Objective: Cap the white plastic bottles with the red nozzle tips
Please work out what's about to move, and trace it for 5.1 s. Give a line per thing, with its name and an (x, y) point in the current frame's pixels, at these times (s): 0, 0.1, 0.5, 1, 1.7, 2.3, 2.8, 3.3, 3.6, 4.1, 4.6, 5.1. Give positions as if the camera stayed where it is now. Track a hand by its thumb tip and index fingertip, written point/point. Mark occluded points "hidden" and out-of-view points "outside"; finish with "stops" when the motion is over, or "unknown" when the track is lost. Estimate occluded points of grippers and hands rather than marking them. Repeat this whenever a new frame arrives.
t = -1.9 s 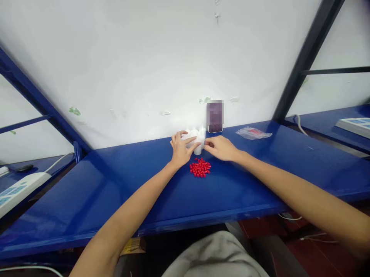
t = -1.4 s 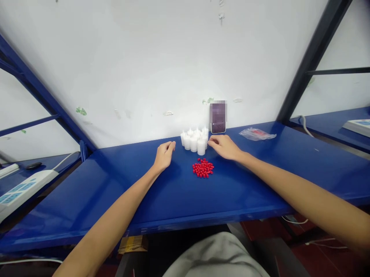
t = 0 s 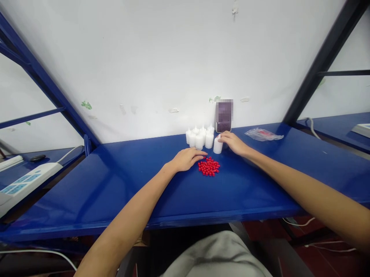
stack of white nozzle caps: (218, 145) (218, 145) (221, 148) hidden hidden (225, 140) hidden hidden hidden hidden hidden (223, 140)
white nozzle cap: hidden hidden (218, 144) (210, 152) (189, 150) (175, 148) stops
small red tip: hidden hidden (203, 157) (204, 150) (186, 145) (174, 143) stops
left hand: (203, 157)/(208, 155) (204, 157)/(208, 155) (203, 157)/(204, 157) (205, 152)/(205, 150) (208, 154)/(211, 153) (180, 145)/(180, 141) (203, 159)/(209, 159) (205, 156)/(206, 156) (204, 149)/(205, 149) (209, 157)/(208, 155) (207, 162)/(206, 160) (226, 178)/(228, 174)
right hand: (219, 139)/(219, 144) (218, 140)/(219, 144) (216, 146)/(216, 145) (208, 153)/(209, 157) (203, 150)/(208, 158) (210, 140)/(218, 142) (215, 139)/(216, 149) (208, 144)/(213, 155) (204, 149)/(210, 159) (203, 151)/(207, 156) (210, 140)/(213, 151) (209, 140)/(218, 145)

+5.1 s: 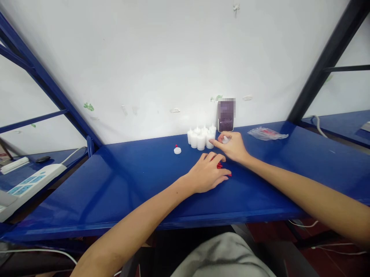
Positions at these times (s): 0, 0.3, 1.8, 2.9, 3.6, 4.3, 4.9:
stack of white nozzle caps: (225, 140) (223, 146) hidden hidden hidden (217, 146) (216, 145)
small red tip: (230, 175) (228, 171) hidden hidden (172, 141) stops
left hand: (229, 179)/(230, 174) (227, 171)/(228, 171) (210, 157)/(214, 155) (176, 139)/(175, 134) (203, 157)/(210, 158) (194, 156)/(197, 156) (199, 155)/(201, 153)
right hand: (211, 139)/(220, 145) (219, 139)/(220, 151) (208, 155)/(205, 153) (215, 145)/(213, 147) (214, 144)/(214, 151) (213, 148)/(215, 153) (214, 147)/(218, 152)

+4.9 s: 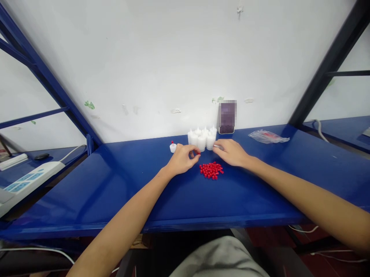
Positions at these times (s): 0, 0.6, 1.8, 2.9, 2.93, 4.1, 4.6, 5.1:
small red tip: (199, 155) hidden (170, 139) (171, 139) (171, 139) (171, 139) (171, 139) hidden
left hand: (199, 156)/(201, 155) (208, 160)/(212, 158) (175, 138)/(175, 143) (208, 158)/(210, 158) (209, 158)/(211, 159) (207, 164)/(209, 160) (208, 163)/(211, 159) (184, 139)/(184, 139)
right hand: (214, 148)/(218, 154) (207, 157)/(207, 156) (229, 177)/(232, 173) (211, 156)/(207, 153) (211, 157)/(207, 153) (211, 159)/(205, 157) (211, 160)/(204, 156) (210, 147)/(208, 147)

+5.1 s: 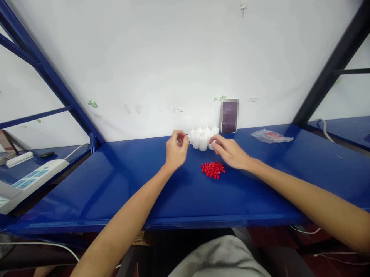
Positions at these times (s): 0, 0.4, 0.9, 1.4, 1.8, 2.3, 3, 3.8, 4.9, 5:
stack of white nozzle caps: (213, 145) (216, 148) (219, 152) hidden hidden hidden hidden hidden hidden hidden
white nozzle cap: (180, 141) (172, 136) (174, 140) (174, 140) (174, 140) (174, 140) (174, 140) (174, 140) hidden hidden
white nozzle cap: hidden hidden hidden hidden (230, 150) (210, 145) (208, 149) (170, 132) (172, 137) (172, 137)
small red tip: hidden hidden hidden hidden (203, 164) (203, 147) (205, 149) (169, 126) (171, 131) (171, 131)
left hand: (186, 138)/(186, 138) (171, 134)/(170, 133) (173, 137)/(173, 135) (198, 167)/(202, 164) (202, 163)/(203, 164) (204, 149)/(206, 147) (205, 150)/(207, 150) (167, 127)/(168, 124) (169, 132)/(171, 130) (169, 132)/(171, 130)
right hand: (212, 146)/(209, 146) (221, 149)/(214, 150) (220, 154)/(211, 152) (224, 154)/(219, 145) (230, 151)/(220, 145) (210, 149)/(209, 151) (207, 153)/(210, 157) (220, 140)/(224, 139) (217, 140)/(217, 138) (217, 141)/(217, 140)

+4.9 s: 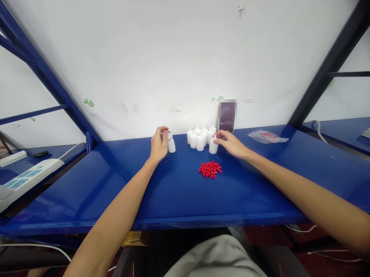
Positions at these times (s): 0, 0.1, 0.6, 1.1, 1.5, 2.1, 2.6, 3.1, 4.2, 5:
stack of white nozzle caps: (213, 145) (213, 146) (214, 145) (215, 148) (214, 150) (221, 142) (212, 152) hidden (214, 147) (214, 150)
white nozzle cap: hidden hidden hidden hidden hidden (221, 140) (209, 149) hidden (176, 145) (177, 145)
small red tip: hidden hidden hidden hidden hidden hidden (202, 149) hidden hidden (175, 142)
left hand: (166, 131)/(169, 129) (166, 131)/(168, 129) (168, 132)/(169, 129) (170, 133)/(172, 131) (168, 133)/(167, 127) (200, 163)/(205, 162) (201, 150)/(203, 149) (206, 154)/(208, 152) (180, 144)/(179, 143) (200, 172)/(200, 169)
right hand: (214, 140)/(215, 138) (214, 140)/(214, 139) (217, 137)/(216, 140) (210, 141)/(216, 146) (209, 148)/(208, 148) (210, 142)/(214, 145) (206, 147)/(209, 155) (203, 150)/(206, 157) (206, 146)/(209, 151) (208, 146)/(210, 154)

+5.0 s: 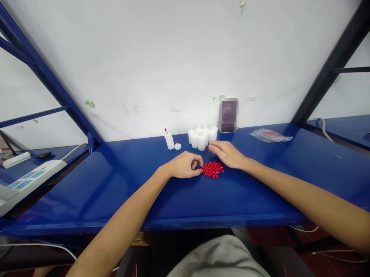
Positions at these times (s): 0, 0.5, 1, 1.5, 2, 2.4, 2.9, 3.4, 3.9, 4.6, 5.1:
stack of white nozzle caps: (215, 150) (215, 153) (217, 150) (219, 147) (221, 144) (219, 144) (216, 149) (215, 154) (216, 150) (217, 146) (216, 150)
white nozzle cap: hidden hidden hidden (207, 148) (178, 140) (178, 140) (178, 141) (179, 142) (179, 142) (179, 142) hidden
small red tip: (202, 168) (204, 159) (191, 150) (181, 142) (173, 136) (175, 136) (176, 136) (178, 137) (178, 137) hidden hidden
left hand: (202, 172)/(202, 169) (205, 159)/(206, 159) (209, 156)/(212, 154) (207, 152)/(208, 150) (175, 139)/(175, 140) (176, 139)/(175, 138) (190, 140)/(188, 141) (212, 152)/(212, 150) (212, 155)/(213, 154) (177, 133)/(177, 131) (179, 136)/(179, 136)
right hand: (209, 146)/(212, 154) (211, 146)/(214, 156) (207, 152)/(213, 160) (205, 148)/(204, 150) (209, 145)/(212, 144) (215, 142)/(213, 144) (215, 143)/(210, 149) (209, 144)/(211, 155) (206, 150)/(205, 156) (216, 150)/(211, 145) (208, 145)/(206, 147)

